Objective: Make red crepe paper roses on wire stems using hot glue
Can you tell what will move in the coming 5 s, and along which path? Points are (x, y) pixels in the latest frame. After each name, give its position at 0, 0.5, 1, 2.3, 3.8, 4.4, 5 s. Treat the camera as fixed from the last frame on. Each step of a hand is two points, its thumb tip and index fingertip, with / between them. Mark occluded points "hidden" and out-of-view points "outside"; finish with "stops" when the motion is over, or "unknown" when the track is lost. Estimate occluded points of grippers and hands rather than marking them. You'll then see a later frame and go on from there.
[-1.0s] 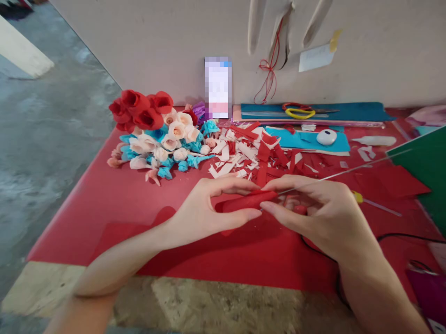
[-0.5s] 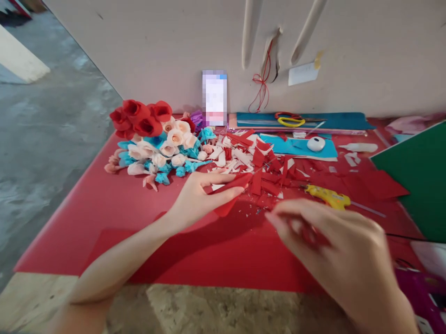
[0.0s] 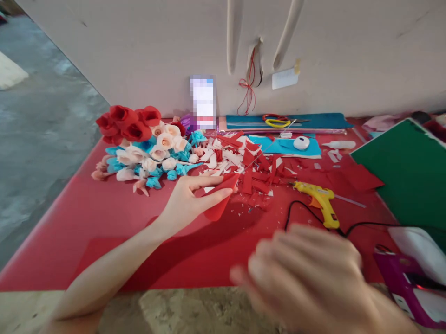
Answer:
red crepe paper piece: (220, 199) (222, 192) (222, 196) (221, 183) hidden hidden hidden
thin wire stem: (262, 179) (247, 181) (264, 175) (236, 181) hidden hidden hidden
left hand: (230, 190)/(231, 183) (231, 198)/(235, 190) (232, 201)/(237, 193) (229, 188)/(231, 181) (216, 185)/(226, 179) stops
right hand: (257, 268)/(273, 285) (259, 178)/(256, 176) (301, 150)/(300, 156) (241, 178)/(235, 172) (247, 179)/(244, 188) (261, 175)/(258, 179) (252, 177)/(244, 184)

